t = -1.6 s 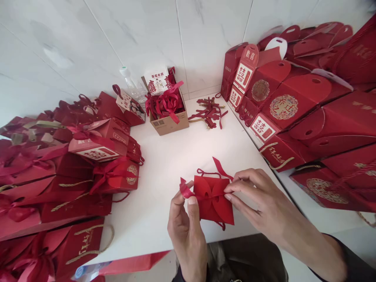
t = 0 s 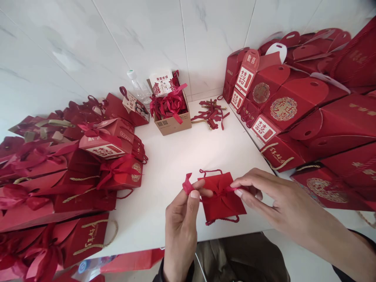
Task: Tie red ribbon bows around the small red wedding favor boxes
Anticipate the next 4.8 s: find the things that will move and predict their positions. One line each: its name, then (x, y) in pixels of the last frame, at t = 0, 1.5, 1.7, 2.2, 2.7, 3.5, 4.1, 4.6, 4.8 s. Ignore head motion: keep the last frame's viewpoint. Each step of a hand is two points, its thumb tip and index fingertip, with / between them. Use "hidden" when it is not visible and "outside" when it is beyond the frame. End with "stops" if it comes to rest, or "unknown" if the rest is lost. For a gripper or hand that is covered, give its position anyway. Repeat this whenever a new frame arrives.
red satin ribbon: (219, 193) (217, 194) (217, 194) (221, 187) (217, 187) (212, 185) (216, 192) stops
left hand: (195, 190)/(206, 189) (187, 194)/(189, 200) (203, 193)/(201, 215) (216, 186)/(218, 187) (204, 184)/(209, 183) (200, 188)/(205, 181) (216, 198)/(224, 177) (194, 185)/(199, 183) (194, 182)/(199, 182)
right hand: (239, 188)/(232, 190) (241, 185)/(238, 187) (239, 187)/(236, 190) (240, 184)/(235, 188) (230, 184)/(224, 187) (221, 188)/(216, 193) (223, 189)/(218, 193) (239, 180)/(230, 179) (242, 182)/(234, 184)

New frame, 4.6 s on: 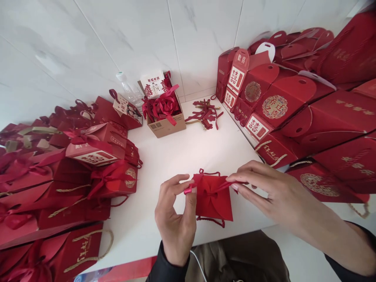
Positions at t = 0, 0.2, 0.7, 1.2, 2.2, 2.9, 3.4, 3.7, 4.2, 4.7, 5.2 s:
small red favor box with cord handles: (213, 198) (212, 198) (218, 200) (225, 207) (226, 208) (226, 204) (227, 208) (227, 207) (225, 206) stops
red satin ribbon: (210, 192) (210, 193) (213, 193) (214, 191) (218, 200) (214, 188) (209, 191) (208, 187) (208, 195) (201, 202) (203, 197)
left hand: (189, 190)/(195, 188) (189, 187)/(194, 185) (200, 183)/(207, 178) (214, 188)/(225, 194) (206, 201)/(213, 186) (206, 189)/(207, 178) (211, 192)/(216, 191) (205, 194)/(203, 183) (196, 194)/(192, 177) (192, 193)/(194, 190) (190, 192)/(196, 193)
right hand: (234, 182)/(225, 181) (237, 183)/(230, 185) (232, 188)/(227, 190) (221, 192)/(215, 194) (222, 195)/(212, 184) (221, 187)/(222, 191) (212, 188)/(213, 193) (212, 177)/(207, 180) (211, 188)/(206, 192) (208, 204)/(213, 211) (207, 199)/(214, 208)

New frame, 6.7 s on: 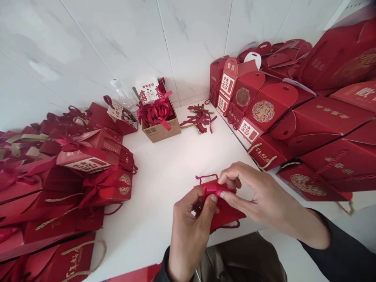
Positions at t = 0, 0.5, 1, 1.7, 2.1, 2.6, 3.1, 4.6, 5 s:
small red favor box with cord handles: (223, 209) (222, 206) (226, 211) (226, 212) (226, 212) (224, 211) (224, 212) (221, 206) (218, 203)
red satin ribbon: (214, 190) (216, 194) (218, 194) (212, 191) (211, 189) (214, 192) (211, 201) (216, 206) (214, 209)
left hand: (216, 193)/(222, 200) (207, 188)/(211, 209) (216, 198)/(224, 211) (219, 190)/(217, 214) (220, 189)/(217, 211) (210, 185)/(221, 210) (218, 203)/(213, 200) (191, 219)/(196, 221) (209, 222)/(211, 207)
right hand: (224, 191)/(222, 188) (225, 186)/(226, 192) (222, 191)/(217, 189) (222, 186)/(213, 177) (222, 188)/(218, 180) (218, 184)/(217, 191) (219, 203)/(207, 187) (238, 190)/(240, 196) (222, 211)/(211, 206)

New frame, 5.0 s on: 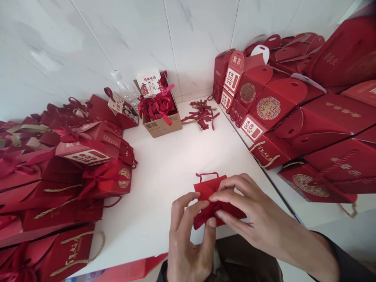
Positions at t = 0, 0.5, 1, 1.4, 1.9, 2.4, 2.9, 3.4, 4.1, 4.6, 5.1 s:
red satin ribbon: (213, 206) (213, 203) (215, 204) (215, 205) (218, 206) (216, 207) (218, 205) (222, 197) (218, 193) (217, 192) (219, 199)
left hand: (207, 218)/(210, 204) (203, 204)/(206, 207) (191, 195)/(194, 203) (184, 195)/(188, 202) (199, 218)/(198, 207) (203, 211)/(205, 216) (198, 214)/(197, 225) (214, 206)/(219, 192) (205, 198)/(214, 194) (206, 195)/(215, 194) (210, 193)/(212, 197)
right hand: (221, 208)/(210, 202) (220, 208)/(214, 207) (230, 213)/(232, 219) (248, 232)/(250, 236) (230, 193)/(218, 177) (220, 201)/(219, 205) (224, 188)/(227, 194) (234, 198)/(230, 204) (224, 210)/(218, 215) (223, 218)/(220, 220) (230, 236)/(233, 248)

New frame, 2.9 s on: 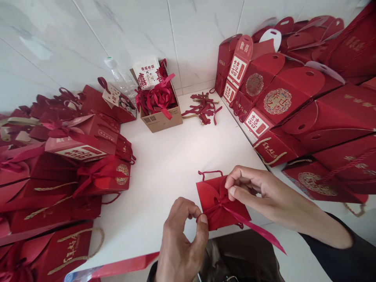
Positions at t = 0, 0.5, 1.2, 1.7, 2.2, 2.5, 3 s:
red satin ribbon: (221, 204) (225, 197) (221, 192) (221, 191) (223, 198) (224, 202) (219, 204)
left hand: (199, 213)/(198, 225) (216, 205)/(222, 191) (207, 196)/(217, 193) (208, 194)/(218, 193) (213, 191)/(214, 196) (213, 204)/(213, 192) (202, 214)/(206, 225)
right hand: (228, 187)/(230, 193) (238, 198)/(234, 203) (227, 210)/(221, 215) (227, 218)/(223, 220) (234, 237)/(237, 250) (236, 194)/(224, 181) (229, 183)/(227, 188)

